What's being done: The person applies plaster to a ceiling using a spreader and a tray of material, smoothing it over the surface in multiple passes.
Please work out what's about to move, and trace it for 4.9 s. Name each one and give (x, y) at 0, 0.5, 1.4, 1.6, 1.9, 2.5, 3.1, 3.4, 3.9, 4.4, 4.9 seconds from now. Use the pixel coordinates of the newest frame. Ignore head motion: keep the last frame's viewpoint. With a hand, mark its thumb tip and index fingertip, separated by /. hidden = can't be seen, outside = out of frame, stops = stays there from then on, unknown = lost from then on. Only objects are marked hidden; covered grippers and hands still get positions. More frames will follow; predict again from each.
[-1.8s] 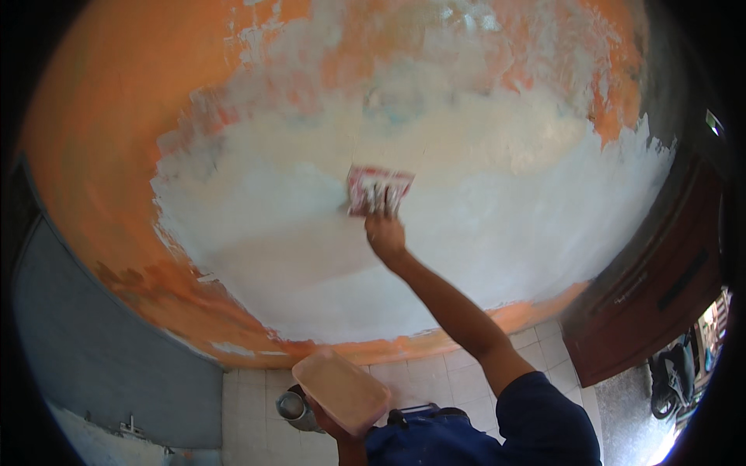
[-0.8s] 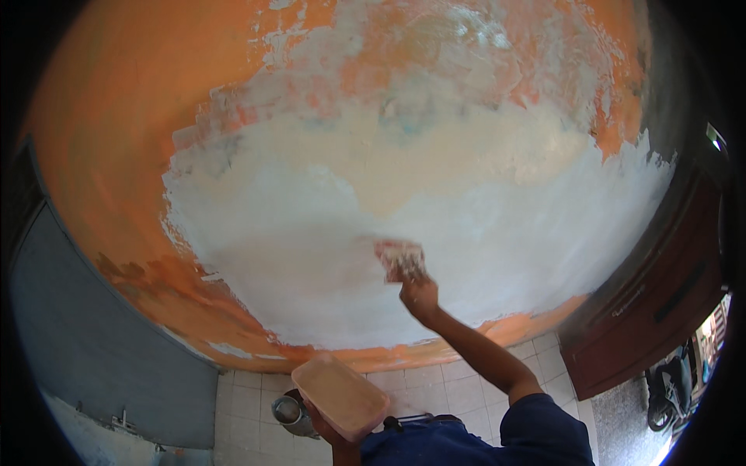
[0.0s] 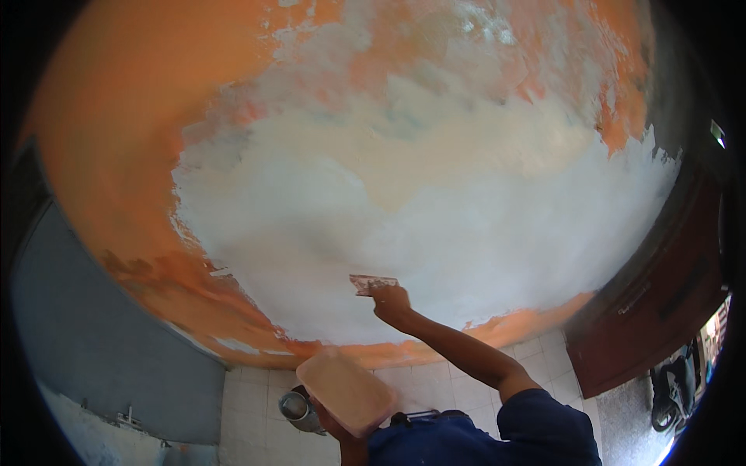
red plaster spreader: (372, 284) (422, 185) (363, 249) (401, 133) (391, 157) (412, 96) (421, 143) (418, 178) (432, 154) (362, 228) (466, 109)
pink plastic tray of plaster: (346, 391) (337, 399) (334, 394) (332, 392) (344, 387) (328, 404) (327, 401) (330, 396) (329, 397) (339, 394) (326, 405)
left hand: (314, 396)/(330, 373) (305, 407)/(327, 380) (304, 402)/(321, 376) (304, 398)/(323, 373) (311, 391)/(330, 367) (302, 409)/(318, 387) (297, 406)/(316, 380) (299, 402)/(319, 377) (300, 405)/(320, 380) (310, 402)/(326, 379) (301, 412)/(314, 389)
right hand: (377, 291)/(360, 281) (421, 211)/(417, 188) (370, 258)/(361, 241) (409, 176)/(397, 150) (376, 192)/(381, 167) (406, 146)/(402, 117) (425, 181)/(419, 161) (416, 204)/(413, 183) (439, 190)/(431, 164) (359, 255)/(357, 238) (462, 144)/(460, 119)

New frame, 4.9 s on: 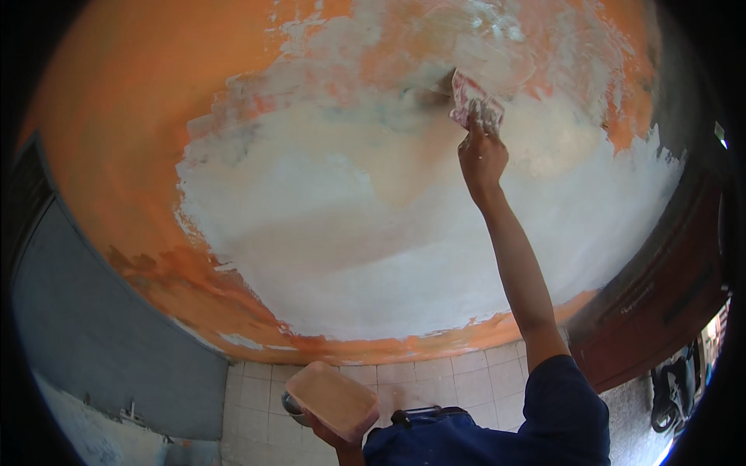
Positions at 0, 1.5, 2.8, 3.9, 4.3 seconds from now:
red plaster spreader: (474, 103) (457, 99) (351, 276) (419, 129) (383, 247)
left hand: (307, 408)/(319, 385) (303, 406)/(317, 382) (331, 401)/(320, 380) (295, 416)/(308, 393) (295, 410)/(309, 387)
right hand: (471, 138)/(469, 113) (454, 142)/(453, 115) (369, 273)/(360, 259) (414, 166)/(410, 141) (393, 263)/(387, 248)

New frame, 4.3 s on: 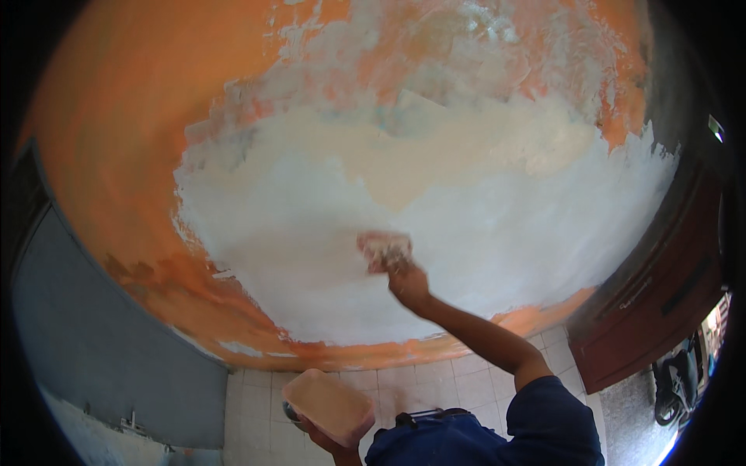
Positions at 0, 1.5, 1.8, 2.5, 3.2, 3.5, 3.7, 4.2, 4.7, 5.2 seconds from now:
red plaster spreader: (385, 250) (401, 129) (378, 165) (431, 152) (446, 142) (417, 198) (484, 63) (401, 207) (422, 218) (399, 127)
left hand: (301, 415)/(314, 391) (302, 418)/(313, 395) (305, 415)/(316, 390) (299, 420)/(313, 394) (306, 416)/(318, 392) (300, 416)/(313, 391) (300, 415)/(312, 391) (305, 412)/(320, 390) (307, 408)/(319, 385) (336, 408)/(325, 390)
right hand: (396, 266)/(389, 252) (404, 167)/(396, 138) (372, 199)/(370, 180) (429, 187)/(425, 166) (445, 177)/(442, 165) (440, 216)/(433, 198) (484, 102)/(480, 78) (415, 226)/(409, 212) (431, 239)/(423, 218) (400, 167)/(397, 135)

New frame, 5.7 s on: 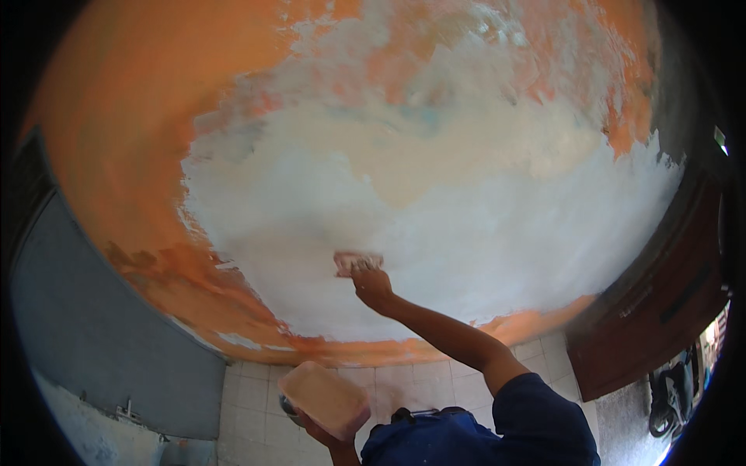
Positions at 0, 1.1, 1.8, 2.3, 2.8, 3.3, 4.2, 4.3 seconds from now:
red plaster spreader: (357, 263) (363, 125) (341, 125) (387, 125) (368, 254) (387, 181) (380, 261) (385, 253)
left hand: (299, 409)/(310, 387) (292, 417)/(306, 392) (294, 415)/(308, 393) (290, 417)/(303, 394) (295, 408)/(310, 385) (295, 411)/(308, 388) (306, 406)/(327, 385) (305, 406)/(326, 385)
right hand: (362, 269)/(357, 253) (350, 163)/(351, 144) (335, 172)/(331, 152) (391, 168)/(382, 136) (381, 271)/(372, 252) (381, 215)/(378, 193) (394, 275)/(382, 257) (397, 273)/(383, 255)

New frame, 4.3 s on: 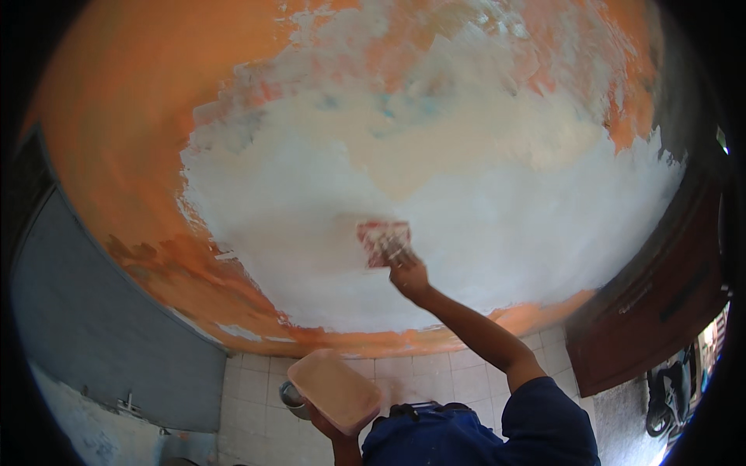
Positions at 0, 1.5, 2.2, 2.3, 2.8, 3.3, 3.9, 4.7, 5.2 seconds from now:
red plaster spreader: (385, 242) outside (525, 53) (450, 78) (440, 39) (358, 208) (375, 217) (366, 178) (395, 115)
pink plastic tray of plaster: (335, 390) (327, 383) (323, 395) (322, 397) (327, 400) (317, 406) (310, 411) (311, 411) (304, 421)
left hand: (304, 395)/(325, 374) (295, 396)/(313, 368) (296, 410)/(312, 384) (292, 410)/(311, 384) (297, 408)/(316, 386) (288, 414)/(303, 389) (285, 423)/(299, 397) (285, 419)/(300, 391) (278, 432)/(290, 407)
right hand: (397, 262)/(383, 244) (524, 4)/outside (523, 83)/(525, 64) (461, 104)/(456, 89) (453, 80)/(446, 53) (362, 231)/(355, 209) (377, 241)/(371, 220) (365, 208)/(362, 185) (396, 150)/(394, 119)

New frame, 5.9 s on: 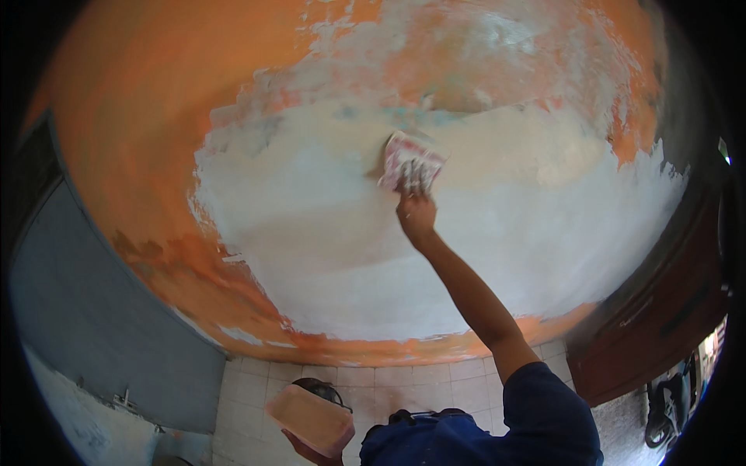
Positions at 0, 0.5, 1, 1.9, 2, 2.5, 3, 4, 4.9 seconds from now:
red plaster spreader: (410, 162) (390, 143) (367, 246) (432, 151) (426, 131) (354, 255) (366, 150) (346, 239) (374, 118)
left hand: (290, 428)/(294, 401) (283, 427)/(293, 400) (283, 423)/(294, 398) (287, 428)/(299, 404) (287, 429)/(298, 403) (290, 421)/(300, 395) (288, 415)/(300, 389) (314, 418)/(304, 393) (285, 432)/(296, 407)
right hand: (409, 194)/(405, 169) (393, 179)/(387, 147) (374, 264)/(364, 242) (436, 187)/(433, 159) (426, 168)/(424, 136) (360, 268)/(352, 252) (361, 181)/(358, 162) (358, 261)/(345, 239) (373, 152)/(368, 119)

